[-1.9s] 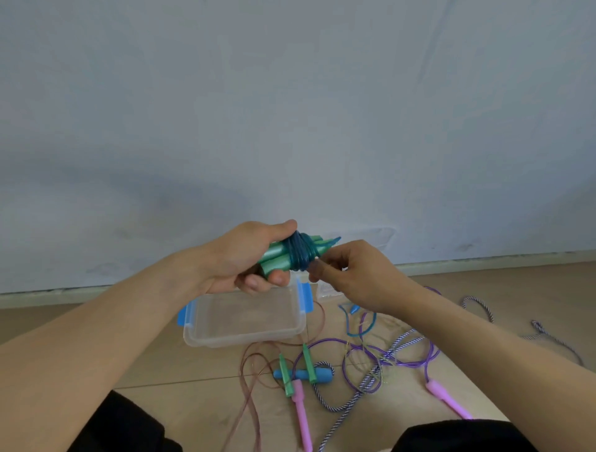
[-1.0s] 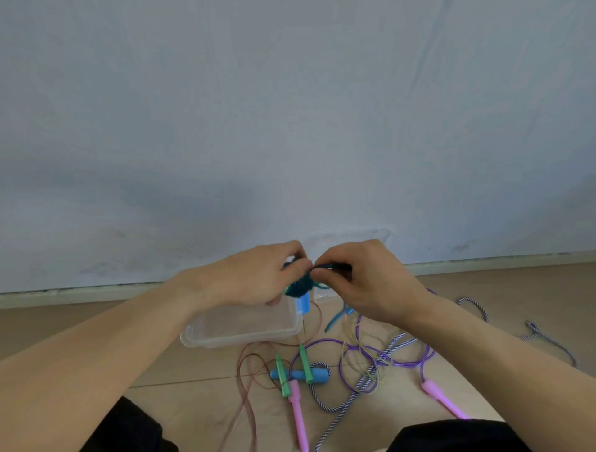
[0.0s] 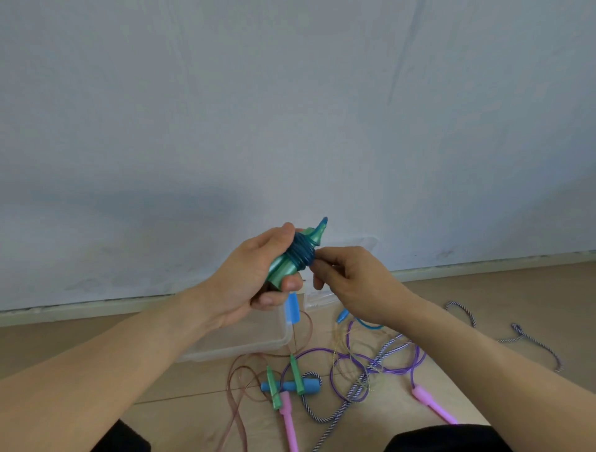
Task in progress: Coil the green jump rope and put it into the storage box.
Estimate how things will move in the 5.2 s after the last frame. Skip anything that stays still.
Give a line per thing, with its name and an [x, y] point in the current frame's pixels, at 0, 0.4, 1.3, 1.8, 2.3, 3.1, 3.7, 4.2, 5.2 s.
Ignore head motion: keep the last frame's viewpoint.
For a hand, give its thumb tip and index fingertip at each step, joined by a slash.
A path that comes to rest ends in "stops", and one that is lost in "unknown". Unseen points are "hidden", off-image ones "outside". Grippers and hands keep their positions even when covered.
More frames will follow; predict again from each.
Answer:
teal jump rope with green handles: [299, 253] [287, 265] [303, 266] [294, 252] [290, 256] [287, 264] [294, 272] [292, 261] [291, 261]
left hand: [292, 224]/[311, 244] [297, 249]/[294, 258] [294, 244]/[313, 266] [303, 252]/[300, 226] [310, 262]/[295, 255] [307, 275]/[287, 256] [311, 285]/[298, 259] [310, 272]/[296, 249] [309, 272]/[297, 249]
right hand: [313, 259]/[310, 277] [304, 267]/[322, 286] [317, 290]/[321, 300] [310, 263]/[311, 279] [313, 262]/[313, 274] [309, 255]/[310, 256] [316, 269]/[308, 274] [322, 253]/[316, 246] [331, 256]/[321, 248]

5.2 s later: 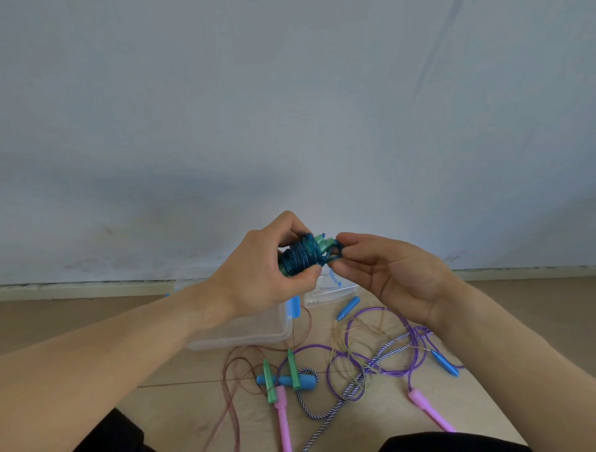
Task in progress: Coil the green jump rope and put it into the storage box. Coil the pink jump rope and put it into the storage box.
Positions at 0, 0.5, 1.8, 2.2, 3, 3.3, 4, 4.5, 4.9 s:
teal jump rope with green handles: [303, 255] [304, 258] [291, 296] [281, 295] [261, 276] [247, 264] [243, 288] [216, 309] [216, 309]
left hand: [321, 268]/[310, 243] [318, 274]/[316, 245] [335, 267]/[336, 286] [325, 266]/[323, 294] [291, 251]/[293, 271] [247, 230]/[256, 256] [138, 276]/[161, 281] [161, 278]/[173, 286] [253, 308]/[248, 323]
right hand: [345, 253]/[335, 243] [345, 267]/[352, 248] [332, 252]/[341, 248] [333, 259]/[335, 260] [316, 228]/[324, 222] [275, 241]/[255, 239] [233, 285]/[241, 284] [261, 294]/[250, 309] [320, 397]/[318, 411]

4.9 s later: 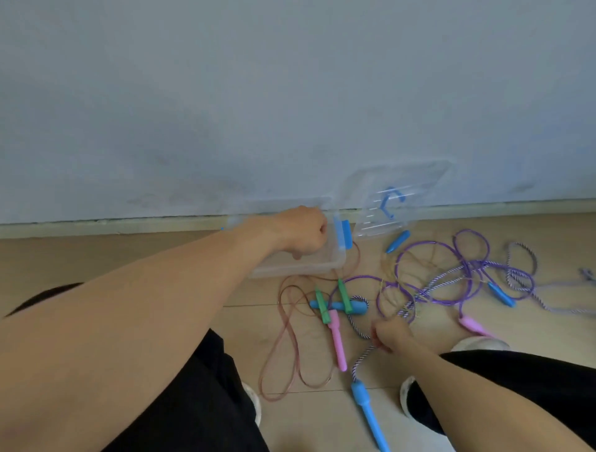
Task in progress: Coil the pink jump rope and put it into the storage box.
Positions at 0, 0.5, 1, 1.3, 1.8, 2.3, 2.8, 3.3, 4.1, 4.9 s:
pink jump rope with green handles: [320, 307] [322, 306] [324, 331] [308, 329] [303, 323] [292, 327] [283, 298] [277, 308] [259, 301] [282, 314]
left hand: [317, 234]/[313, 248] [345, 328]/[326, 298] [322, 343]/[324, 352] [278, 324]/[276, 336] [284, 351]/[286, 359] [252, 321]/[258, 324] [288, 294]/[281, 308] [213, 268]/[212, 275] [203, 278]/[204, 284] [225, 262]/[229, 260]
right hand: [374, 321]/[372, 333] [362, 328]/[363, 331] [354, 303]/[364, 296] [332, 319]/[328, 309] [291, 330]/[308, 321] [283, 338]/[285, 332] [286, 310]/[272, 301] [296, 295]/[293, 302] [272, 299]/[280, 285] [282, 323]/[286, 318]

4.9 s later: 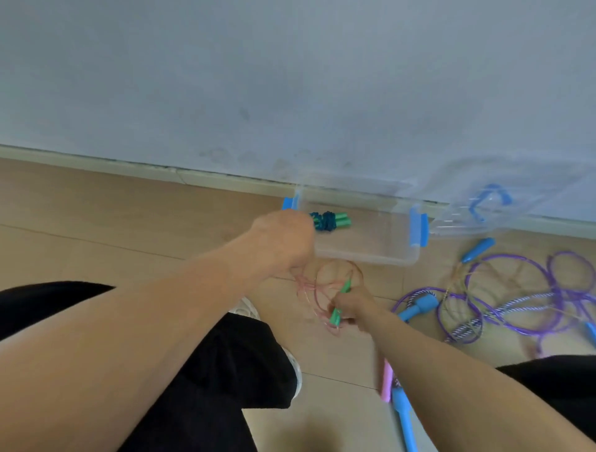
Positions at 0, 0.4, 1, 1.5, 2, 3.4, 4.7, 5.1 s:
pink jump rope with green handles: [337, 302] [466, 285] [569, 218] [560, 216] [439, 183] [428, 141] [565, 201] [560, 197]
left hand: [296, 240]/[299, 238] [433, 190]/[430, 201] outside/[568, 205] outside/[582, 207] [544, 126]/[512, 159] [505, 66]/[521, 87] outside/[580, 239] outside
right hand: [332, 309]/[336, 304] [500, 268]/[513, 274] outside [538, 229]/[516, 242] outside outside outside outside/[593, 171]

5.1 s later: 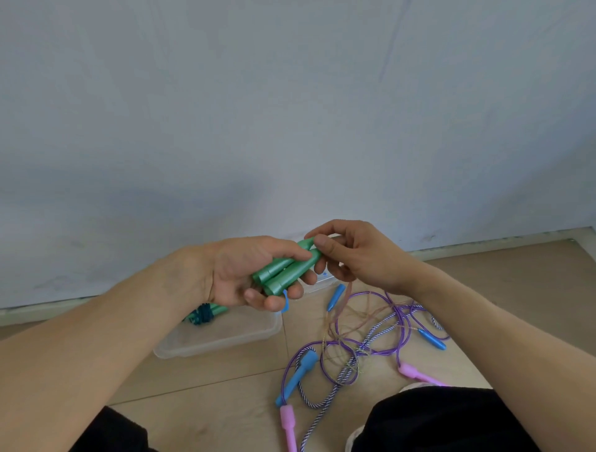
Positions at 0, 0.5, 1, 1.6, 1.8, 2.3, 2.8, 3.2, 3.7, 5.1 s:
pink jump rope with green handles: [289, 267] [305, 242] [292, 231] [287, 298] [296, 304] [318, 255] [283, 237] [286, 296] [303, 252] [310, 250]
left hand: [314, 258]/[314, 282] [325, 231]/[319, 259] [312, 215]/[311, 238] [285, 310]/[289, 312] [304, 324]/[289, 317] [346, 273]/[319, 296] [306, 242]/[281, 258] [309, 250]/[287, 318] [321, 219]/[324, 283] [315, 225]/[307, 264]
right hand: [318, 237]/[308, 245] [334, 201]/[326, 214] [312, 229]/[301, 237] [283, 306]/[297, 292] [297, 317]/[314, 286] [318, 246]/[331, 259] [304, 257]/[302, 268] [297, 293]/[316, 273] [308, 252]/[326, 267] [306, 245]/[321, 270]

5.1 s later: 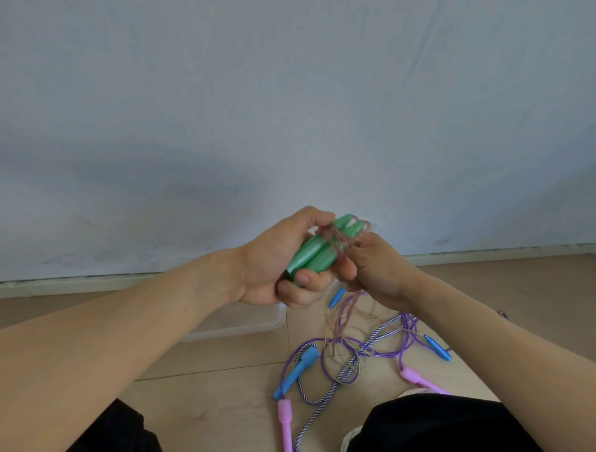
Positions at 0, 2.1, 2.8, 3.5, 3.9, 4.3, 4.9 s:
pink jump rope with green handles: [324, 246] [328, 264] [288, 192] [331, 269] [303, 219] [236, 179] [260, 188]
left hand: [331, 220]/[320, 261] [344, 227]/[351, 283] [281, 166]/[277, 213] [340, 211]/[357, 298] [297, 187]/[330, 216] [220, 142]/[248, 175] [248, 155]/[272, 194]
right hand: [319, 240]/[333, 268] [331, 258]/[337, 261] [294, 237]/[295, 269] [324, 235]/[335, 242] [323, 226]/[315, 240] [345, 245]/[349, 268] [436, 280]/[427, 275]

